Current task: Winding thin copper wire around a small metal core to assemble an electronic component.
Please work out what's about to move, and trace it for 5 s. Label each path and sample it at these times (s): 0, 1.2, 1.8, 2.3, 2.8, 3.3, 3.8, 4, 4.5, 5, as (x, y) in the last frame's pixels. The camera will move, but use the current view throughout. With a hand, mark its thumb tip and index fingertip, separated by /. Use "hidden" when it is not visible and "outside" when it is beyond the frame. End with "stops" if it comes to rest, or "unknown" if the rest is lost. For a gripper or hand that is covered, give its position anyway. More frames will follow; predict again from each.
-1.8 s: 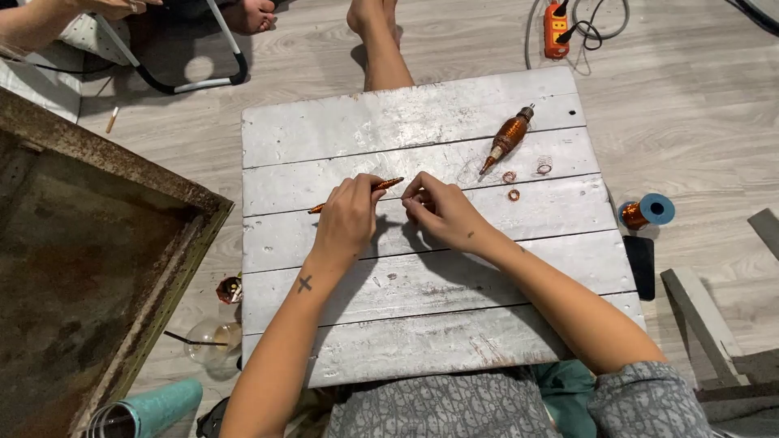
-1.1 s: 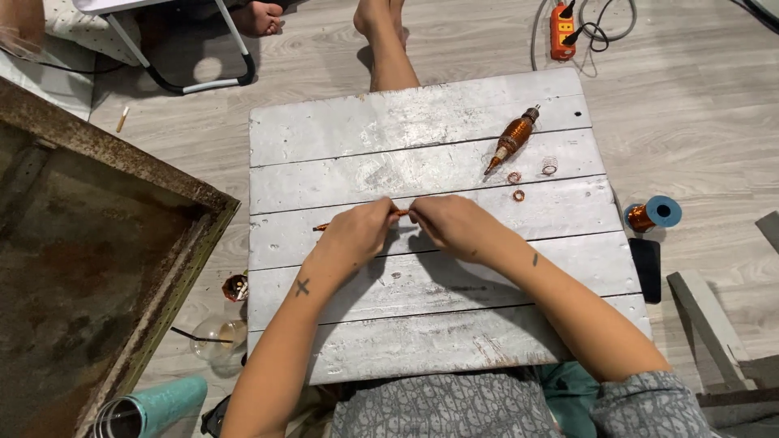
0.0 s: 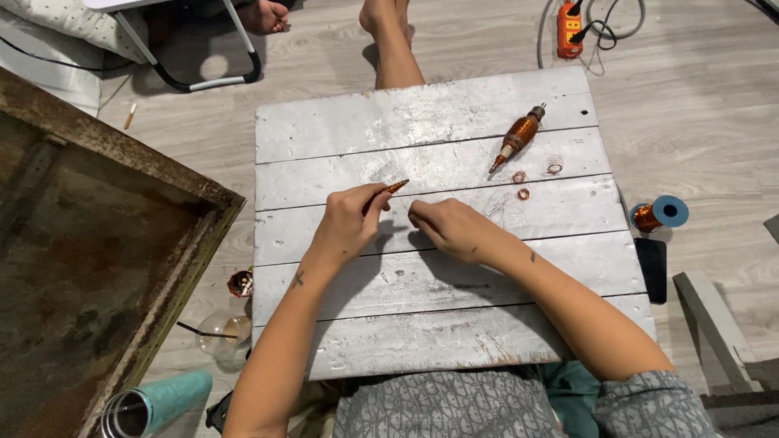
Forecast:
slender copper-wound metal core: (368, 204) (366, 222) (367, 231) (386, 241) (375, 231) (360, 211) (343, 199) (344, 198) (364, 214) (367, 215)
left hand: (389, 193)/(391, 194) (395, 214)/(394, 221) (398, 222)/(396, 231) (407, 239)/(414, 247) (410, 228)/(410, 225) (389, 198)/(396, 187) (366, 182)/(369, 170) (368, 181)/(369, 171) (397, 204)/(401, 193) (399, 208)/(406, 200)
right hand: (419, 217)/(413, 220) (433, 230)/(423, 230) (420, 231)/(416, 232) (431, 224)/(426, 230) (429, 224)/(431, 228) (436, 206)/(428, 154) (441, 190)/(430, 157) (444, 187)/(436, 175) (441, 186)/(436, 172) (420, 205)/(417, 194)

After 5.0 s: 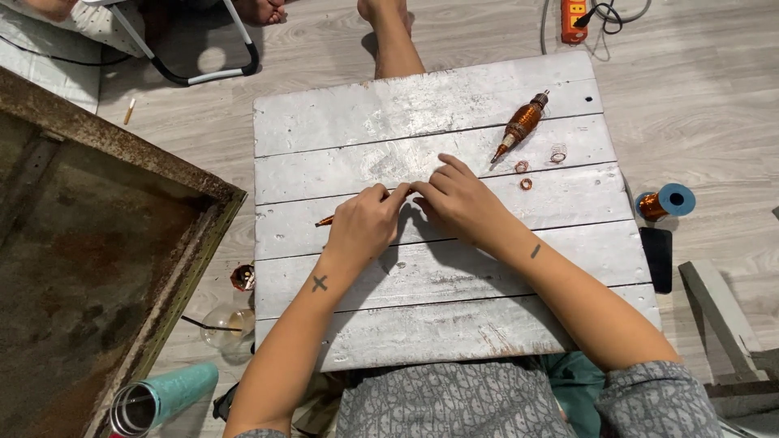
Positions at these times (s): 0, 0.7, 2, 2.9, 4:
slender copper-wound metal core: (365, 206) (380, 206) (387, 193) (363, 169) (375, 181)
left hand: (398, 198)/(404, 190) (403, 193)/(397, 178) (437, 234)/(443, 216) (383, 158)/(390, 164) (400, 177)/(397, 174)
right hand: (419, 195)/(416, 183) (418, 189)/(411, 178) (425, 185)/(420, 174) (415, 182)/(405, 163) (420, 170)/(416, 174)

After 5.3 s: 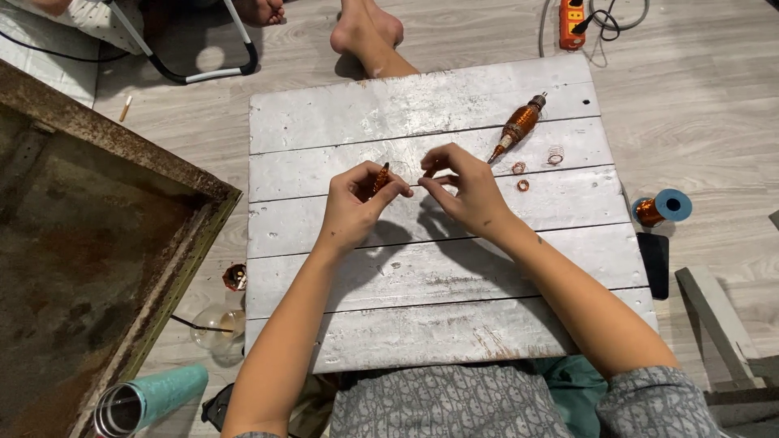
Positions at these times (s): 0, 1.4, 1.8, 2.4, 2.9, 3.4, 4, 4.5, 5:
thin copper wire strand: (415, 186) (436, 155) (443, 152) (439, 160) (410, 186) (413, 163) (410, 181) (423, 160) (420, 178)
left hand: (406, 186)/(403, 184) (403, 185)/(399, 185) (398, 180)/(396, 182) (396, 174)/(394, 175) (401, 179)/(396, 179) (406, 188)/(405, 185) (402, 182)/(404, 178) (407, 186)/(407, 185) (418, 188)/(415, 188)
right hand: (423, 179)/(427, 163) (517, 101)/(501, 90) (532, 100)/(536, 77) (478, 131)/(482, 111) (421, 183)/(418, 176) (434, 169)/(427, 166) (419, 185)/(411, 178) (428, 180)/(426, 175) (425, 182)/(422, 176)

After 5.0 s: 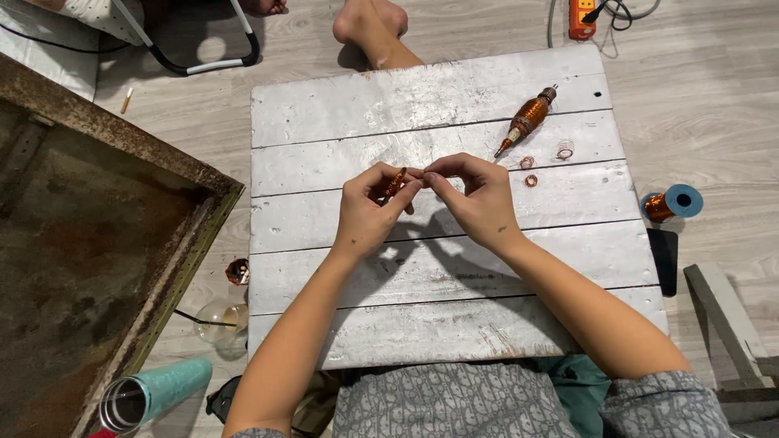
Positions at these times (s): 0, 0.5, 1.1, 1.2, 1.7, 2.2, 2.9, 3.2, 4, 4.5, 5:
slender copper-wound metal core: (392, 189) (400, 196) (407, 200) (399, 196) (364, 172) (355, 169) (345, 164) (347, 163) (339, 163) (341, 167) (334, 165)
thin copper wire strand: (422, 173) (427, 147) (455, 159) (463, 151) (468, 112) (470, 121) (473, 105) (471, 105) (483, 122) (466, 114) (469, 114)
left hand: (420, 183)/(418, 183) (425, 192)/(423, 189) (427, 205)/(426, 200) (423, 200)/(421, 196) (389, 175)/(387, 176) (379, 170)/(379, 170) (368, 163)/(368, 163) (368, 165)/(368, 164) (361, 162)/(361, 162) (363, 167)/(363, 165) (355, 162)/(356, 161)
right hand: (427, 177)/(425, 171) (454, 153)/(433, 148) (502, 105)/(504, 104) (535, 86)/(531, 86) (550, 69)/(554, 60) (547, 88)/(617, 66) outside outside (718, 62)/(752, 84) outside outside

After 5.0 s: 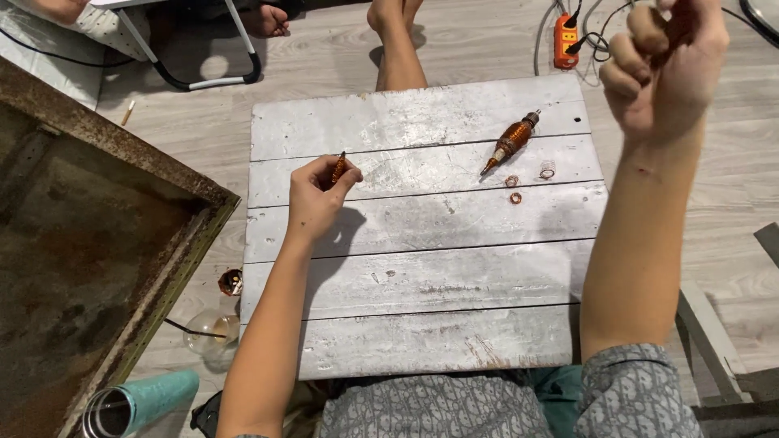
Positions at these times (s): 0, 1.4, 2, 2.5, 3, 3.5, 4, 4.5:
slender copper-wound metal core: (337, 174) (331, 169) (320, 166) (325, 168) (340, 170) (350, 176) (355, 186) (344, 195)
thin copper wire strand: (469, 131) (466, 131) (473, 119) (473, 126) (466, 142) (459, 160) (404, 174) (404, 173)
left hand: (357, 172)/(358, 172) (351, 169)/(354, 172) (341, 165)/(342, 165) (344, 168)/(346, 168) (360, 173)/(362, 172) (376, 178)/(375, 176) (379, 190)/(378, 190) (372, 178)/(364, 186)
right hand: outside/(671, 19) outside/(712, 24) (700, 10)/(698, 7) (693, 46)/(721, 84) (633, 103)/(619, 68) (643, 108)/(656, 101) (422, 155)/(411, 154) (418, 165)/(419, 166)

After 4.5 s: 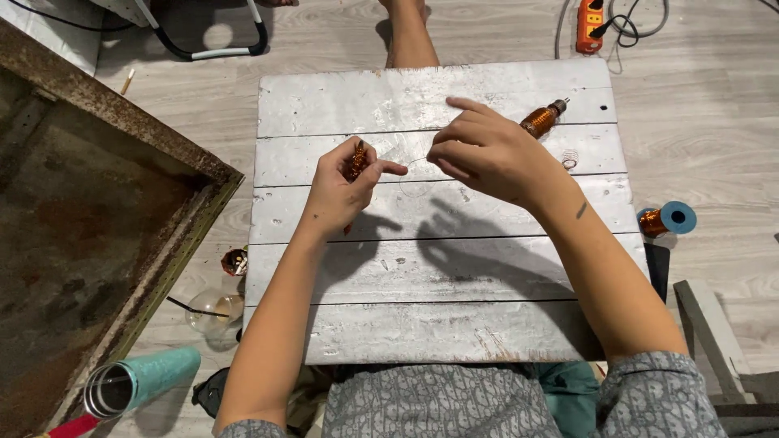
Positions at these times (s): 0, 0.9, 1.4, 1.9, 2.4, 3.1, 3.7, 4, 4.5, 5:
thin copper wire strand: (417, 161) (414, 171) (413, 171) (424, 167) (433, 163) (434, 160) (438, 177) (436, 178) hidden hidden
left hand: (384, 165)/(374, 173) (390, 173)/(395, 177) (396, 180)/(395, 174) (395, 174)/(393, 169) (393, 169)/(388, 164) (392, 166)/(383, 162) (396, 170)/(386, 165) (396, 175)/(387, 168) (397, 177)/(389, 174) (381, 163)/(389, 181)
right hand: (433, 152)/(434, 154) (438, 159)/(436, 165) (434, 159)/(435, 164) (459, 154)/(457, 157) (479, 147)/(474, 145) (481, 161)/(477, 156) (486, 179)/(487, 182) (479, 185)/(485, 188) (493, 174)/(493, 184) (526, 170)/(514, 173)

